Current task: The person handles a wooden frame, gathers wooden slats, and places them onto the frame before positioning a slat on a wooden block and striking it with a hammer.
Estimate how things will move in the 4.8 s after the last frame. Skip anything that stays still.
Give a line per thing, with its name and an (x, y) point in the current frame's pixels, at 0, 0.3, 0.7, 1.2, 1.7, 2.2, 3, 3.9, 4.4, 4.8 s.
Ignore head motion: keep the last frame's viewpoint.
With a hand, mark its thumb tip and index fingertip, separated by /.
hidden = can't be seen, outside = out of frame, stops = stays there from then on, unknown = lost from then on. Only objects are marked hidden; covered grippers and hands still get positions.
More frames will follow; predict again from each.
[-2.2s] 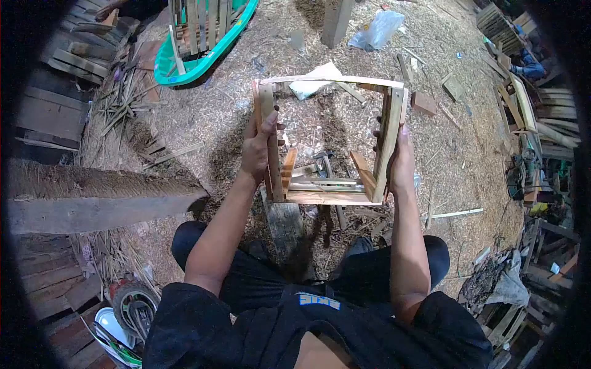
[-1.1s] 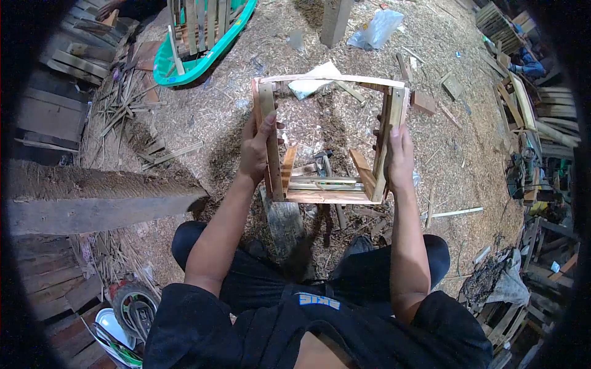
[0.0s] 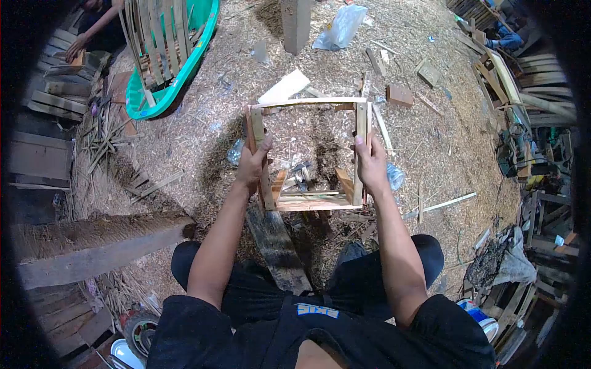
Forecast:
wooden stool frame: (310, 155) (311, 155) (308, 155) (310, 135) (310, 114) (313, 127) (312, 158) stops
short flat brown slat: (420, 205) (420, 205) (420, 205) (420, 205) (420, 205) (420, 205) (420, 205) (423, 201) (414, 191) (414, 196)
left hand: (270, 137)/(269, 139) (275, 136)/(273, 139) (271, 136)/(269, 138) (277, 135)/(259, 120) (283, 159)/(261, 133) (274, 150)/(268, 151) (271, 195)/(267, 178) (245, 205)/(244, 188) stops
right hand: (359, 137)/(360, 128) (357, 136)/(356, 132) (354, 137)/(356, 128) (355, 137)/(359, 124) (347, 150)/(353, 133) (349, 150)/(354, 152) (364, 191)/(370, 176) (418, 212)/(422, 209) (418, 201)/(419, 196) (404, 185)/(406, 177)

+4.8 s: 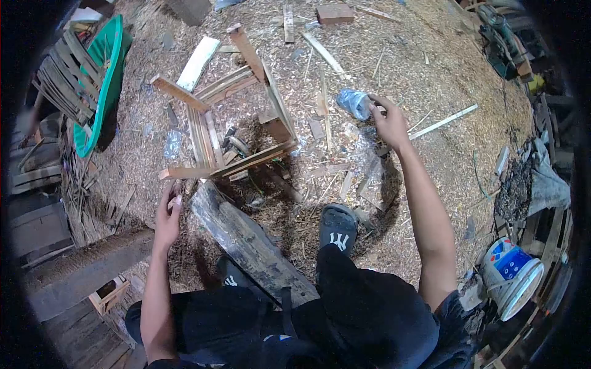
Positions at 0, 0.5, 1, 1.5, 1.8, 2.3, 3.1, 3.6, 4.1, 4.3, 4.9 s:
left hand: (179, 201)/(173, 183) (167, 180)/(161, 161) (167, 66)/(167, 50) outside (345, 10)/(347, 0) (366, 11)/(365, 4) (366, 9)/(368, 3) (363, 9)/outside stops
right hand: (372, 107)/(371, 97) (351, 85)/(349, 77) (381, 49)/(382, 41) (397, 29)/(403, 22) (401, 19)/(407, 16) (401, 21)/(402, 17) (399, 18)/(404, 15) (398, 19)/(400, 14) (396, 21)/(398, 13) (394, 21)/(396, 12) (389, 20)/(391, 12)

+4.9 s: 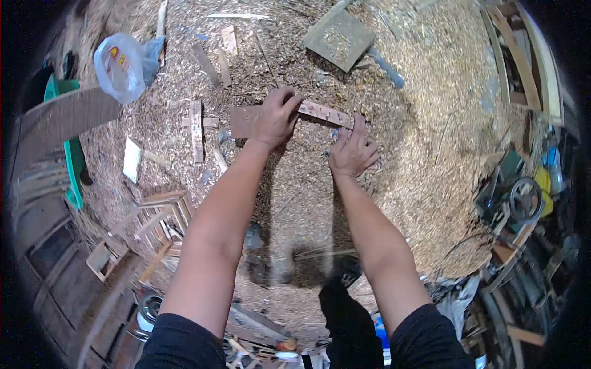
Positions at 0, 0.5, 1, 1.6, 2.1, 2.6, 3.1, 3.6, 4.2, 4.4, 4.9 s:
speckled orange slat: (326, 113) (323, 113) (310, 100) (275, 100) (300, 66) (244, 60) (190, 96) (159, 168) (172, 205) (174, 204) (177, 204)
thin grey-green slat: (325, 20) (325, 20) (325, 20) (325, 20) (317, 28) outside (204, 80) (167, 152) (177, 193) stops
weathered brown slat: (197, 131) (197, 131) (197, 131) (197, 131) (197, 131) (197, 131) (197, 131) (197, 131) (197, 131) (205, 145) (204, 146)
left hand: (295, 113)/(303, 94) (295, 114)/(300, 95) (272, 120)/(274, 91) (239, 121)/(227, 101) (274, 87)/(264, 73) (264, 80)/(249, 78) (221, 101)/(214, 97) (177, 169)/(173, 170) (186, 206)/(183, 206) (189, 206)/(185, 207) (189, 206)/(189, 207)
right hand: (342, 129)/(356, 112) (341, 131)/(356, 115) (351, 107)/(356, 80) (361, 14)/(357, 8) (346, 8)/(327, 9) (354, 6)/(349, 3) (229, 102)/(228, 97) (212, 126)/(213, 120) (195, 129)/(173, 119) (211, 126)/(203, 120) (207, 140)/(191, 118)

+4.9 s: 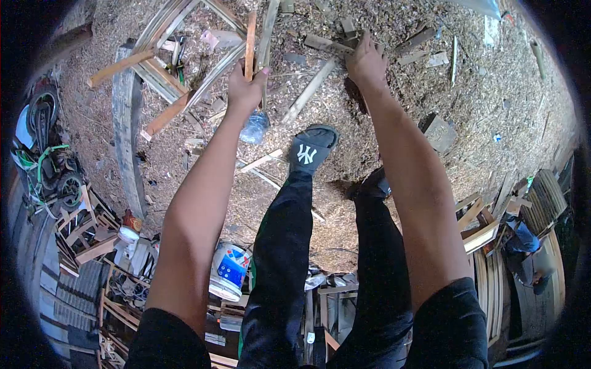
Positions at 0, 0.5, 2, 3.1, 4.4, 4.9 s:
speckled orange slat: (250, 46) (249, 48) (264, 50) (362, 51) (342, 56) (431, 70)
thin grey-green slat: (267, 42) (265, 43) (282, 44) (379, 52) (356, 58) (443, 71)
weathered brown slat: (330, 46) (353, 34) (418, 61) (438, 103) hidden hidden
long pale slat: (309, 90) (309, 90) (372, 74) (403, 111) hidden hidden
bunch of mixed wooden slats: hidden hidden hidden hidden (372, 77) (452, 87)
left hand: (269, 68)/(259, 62) (264, 73)/(252, 66) (280, 79)/(268, 68) (387, 122)/(370, 81) (383, 116)/(371, 82) (450, 131)/(442, 99)
right hand: (345, 53)/(363, 31) (336, 55)/(355, 47) (400, 53)/(395, 55) (438, 100)/(408, 89) (405, 88)/(367, 73) (479, 119)/(439, 98)

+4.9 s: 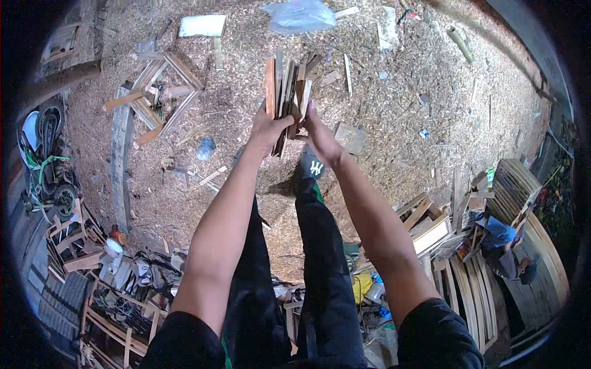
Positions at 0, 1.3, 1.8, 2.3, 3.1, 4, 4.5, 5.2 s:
speckled orange slat: (270, 88) (222, 54) (211, 75) (201, 74) (196, 87) (199, 110) (189, 118) (169, 166)
bunch of mixed wooden slats: (290, 92) (236, 62) (224, 77) (216, 78) (210, 85) (210, 107) (204, 116) (185, 155)
bunch of pale wooden slats: hidden hidden (342, 56) (267, 39) (234, 51) (224, 51) (225, 71) (185, 135)
left hand: (292, 120)/(287, 102) (246, 70)/(228, 62) (234, 88)/(221, 79) (223, 86)/(203, 78) (221, 95)/(208, 89) (221, 123)/(208, 114) (215, 129)/(202, 119) (196, 177)/(180, 163)
right hand: (307, 104)/(294, 103) (315, 20)/(320, 17) (332, 65)/(343, 47) (263, 38)/(270, 26) (241, 64)/(245, 53) (223, 68)/(234, 65) (228, 96)/(239, 96) (201, 168)/(205, 156)

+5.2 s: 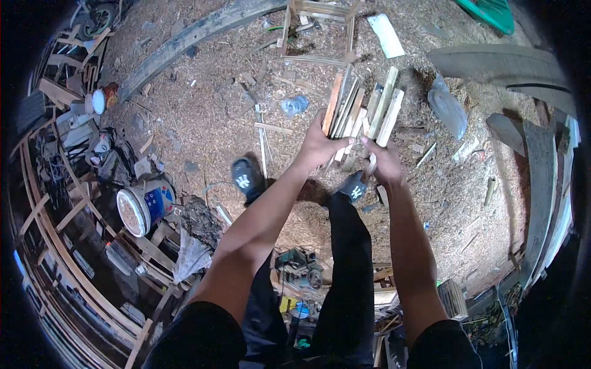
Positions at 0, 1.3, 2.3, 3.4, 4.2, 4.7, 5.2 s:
short flat brown slat: (273, 128) (273, 128) (273, 128) (273, 128) (275, 130) (290, 130) (281, 123)
speckled orange slat: (332, 103) (190, 32) (246, 29) (241, 33) stops
bunch of mixed wooden slats: (347, 111) (198, 36) (251, 40) (256, 41) stops
bunch of pale wooden slats: (384, 109) (225, 31) (267, 47) (268, 52) stops
long thin wooden strip: (300, 85) (300, 85) (300, 85) (300, 85) (295, 84) (285, 89) (256, 78)
left hand: (354, 139)/(337, 111) (188, 53)/(192, 41) (238, 35)/(238, 30) (251, 86)/(260, 77) (280, 88)/(283, 83) (270, 92)/(270, 87) (242, 64)/(246, 61)
right hand: (363, 137)/(362, 130) (189, 49)/(196, 51) (242, 48)/(253, 50) (276, 144)/(286, 145) (262, 134)/(269, 138) (274, 133)/(283, 138) (274, 94)/(276, 94)

